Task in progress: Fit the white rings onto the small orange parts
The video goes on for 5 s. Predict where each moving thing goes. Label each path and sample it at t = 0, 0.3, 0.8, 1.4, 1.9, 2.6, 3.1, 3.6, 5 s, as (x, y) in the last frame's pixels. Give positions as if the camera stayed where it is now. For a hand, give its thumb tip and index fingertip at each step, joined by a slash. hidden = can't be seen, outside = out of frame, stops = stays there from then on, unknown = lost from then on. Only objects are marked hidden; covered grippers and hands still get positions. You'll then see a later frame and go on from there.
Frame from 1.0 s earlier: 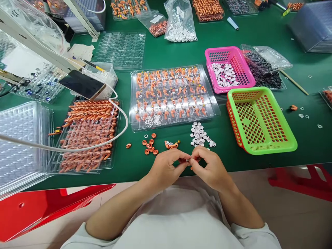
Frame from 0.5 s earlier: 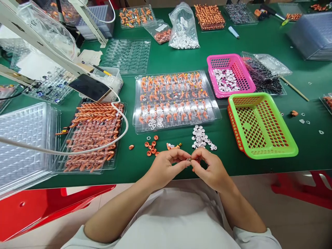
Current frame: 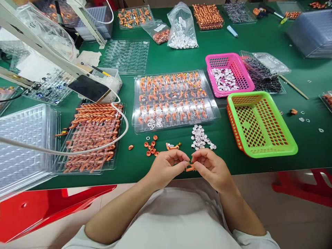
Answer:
small curved orange part with white end: (190, 167) (190, 167) (188, 162) (179, 170) (187, 166) (184, 166) (188, 166) (191, 160) (190, 159)
small round orange cap: hidden hidden hidden hidden (145, 146) (180, 157) (183, 157) (187, 158) (187, 159)
left hand: (190, 163)/(189, 162) (188, 163)/(189, 164) (187, 164)/(185, 160) (170, 167)/(170, 163) (144, 144)/(146, 143) (184, 153)/(186, 149) (189, 159)/(190, 153) (188, 160)/(191, 155) (186, 161)/(191, 157)
right hand: (195, 163)/(193, 158) (195, 167)/(192, 164) (194, 165)/(188, 162) (185, 171)/(178, 172) (191, 166)/(186, 168) (189, 169)/(183, 166) (192, 169)/(187, 166) (195, 159)/(194, 163) (190, 159)/(191, 160)

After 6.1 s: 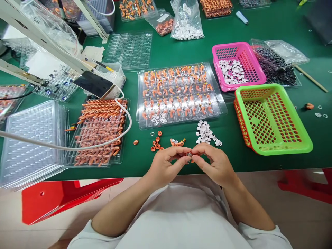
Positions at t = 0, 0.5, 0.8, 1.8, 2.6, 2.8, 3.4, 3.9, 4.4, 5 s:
left hand: (190, 158)/(192, 152) (188, 158)/(190, 158) (187, 158)/(190, 158) (192, 155)/(193, 151) (189, 152)/(194, 150) (188, 151)/(193, 150) (183, 154)/(188, 152) (191, 155)/(194, 153) (191, 160)/(194, 152) (190, 160)/(193, 152)

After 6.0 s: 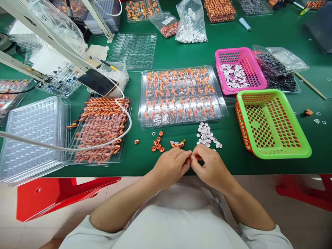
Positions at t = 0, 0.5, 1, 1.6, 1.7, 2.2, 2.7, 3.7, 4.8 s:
right hand: (194, 157)/(197, 163) (194, 159)/(198, 165) (195, 160)/(199, 165) (196, 160)/(198, 164) (196, 158)/(199, 163) (194, 155)/(194, 157) (197, 154)/(196, 158) (196, 155)/(196, 160) (193, 157)/(194, 160)

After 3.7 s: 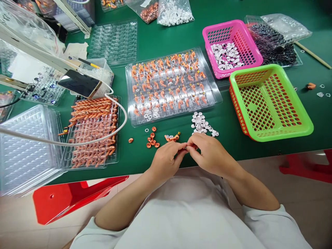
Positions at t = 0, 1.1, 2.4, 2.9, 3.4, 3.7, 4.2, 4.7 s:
right hand: (190, 146)/(191, 151) (187, 149)/(189, 152) (188, 148)/(187, 143) (188, 147)/(187, 144) (189, 150)/(187, 148) (191, 151)/(188, 150) (192, 150)/(188, 150) (192, 152)/(184, 150)

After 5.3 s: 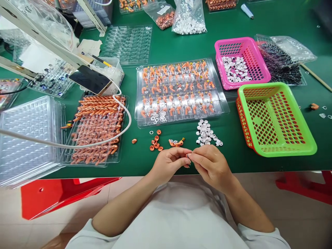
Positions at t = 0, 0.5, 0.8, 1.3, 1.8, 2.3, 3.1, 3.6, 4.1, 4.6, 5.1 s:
small curved orange part with white end: (188, 157) (188, 157) (187, 157) (189, 157) (194, 158) (195, 157) (193, 157) (193, 158) (192, 158) (188, 154) (188, 157)
left hand: (192, 160)/(192, 154) (191, 159)/(192, 156) (189, 159)/(192, 156) (190, 161)/(194, 155) (189, 161)/(196, 156) (190, 160)/(195, 156) (187, 158)/(193, 155) (185, 158)/(191, 157) (187, 159)/(192, 158) (191, 158)/(191, 151) (190, 162)/(189, 153)
right hand: (195, 161)/(187, 157) (194, 160)/(187, 158) (193, 159)/(186, 158) (194, 159)/(191, 157) (195, 159)/(193, 161) (194, 158)/(196, 163) (193, 157)/(195, 163) (193, 158)/(197, 163) (192, 159)/(195, 164) (193, 155)/(190, 150) (193, 161)/(189, 155)

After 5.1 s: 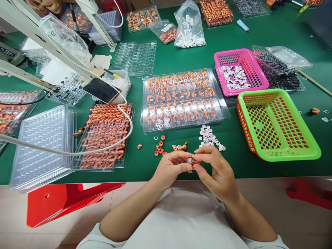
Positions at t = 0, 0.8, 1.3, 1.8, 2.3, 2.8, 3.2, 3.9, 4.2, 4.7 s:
small curved orange part with white end: (191, 161) (192, 162) (193, 167) (193, 168) (193, 164) (196, 163) (195, 163) (196, 164) (195, 159) (196, 158)
small round orange cap: (190, 161) (191, 162) (191, 167) (191, 168) (191, 164) (194, 163) (193, 163) (194, 165) (192, 161) (193, 158)
left hand: (193, 167)/(192, 157) (196, 169)/(194, 159) (197, 171)/(198, 165) (196, 172)/(197, 168) (197, 169)/(196, 163) (200, 167)/(198, 164) (200, 167)/(194, 168) (199, 170)/(194, 168) (196, 166)/(196, 160) (193, 158)/(194, 155)
right hand: (197, 166)/(193, 159) (199, 165)/(195, 163) (200, 167)/(193, 169) (198, 168)/(194, 171) (199, 165)/(193, 167) (199, 164)/(195, 163) (199, 164)/(197, 166) (198, 165)/(196, 166) (199, 166)/(193, 165) (196, 164)/(194, 153)

